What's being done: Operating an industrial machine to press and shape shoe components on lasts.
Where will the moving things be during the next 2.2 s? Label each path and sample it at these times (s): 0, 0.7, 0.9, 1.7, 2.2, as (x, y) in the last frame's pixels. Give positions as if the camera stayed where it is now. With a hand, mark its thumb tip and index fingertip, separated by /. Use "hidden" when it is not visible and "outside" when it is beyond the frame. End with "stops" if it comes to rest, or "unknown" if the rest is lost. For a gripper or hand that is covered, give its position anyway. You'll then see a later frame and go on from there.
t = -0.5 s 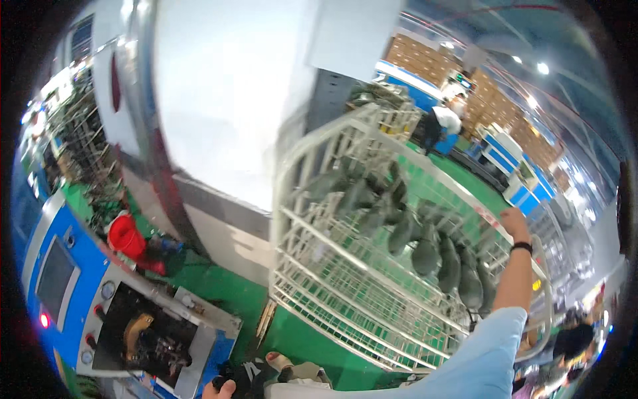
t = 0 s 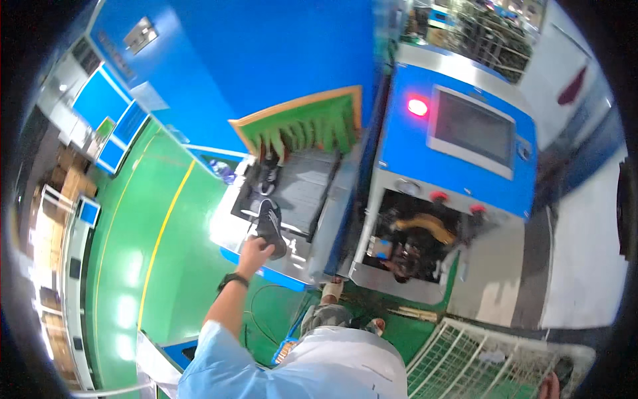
black sneaker with white logo: (267, 174) (262, 157) (275, 159) (404, 281) (420, 255)
left hand: (270, 248)/(264, 247) (278, 179)/(265, 175) (287, 180)/(281, 178) (373, 305)/(367, 309) (379, 275)/(377, 283)
right hand: (541, 366)/(545, 357) (396, 177)/(408, 153) (391, 179)/(404, 156) (416, 299)/(408, 284) (417, 266)/(433, 234)

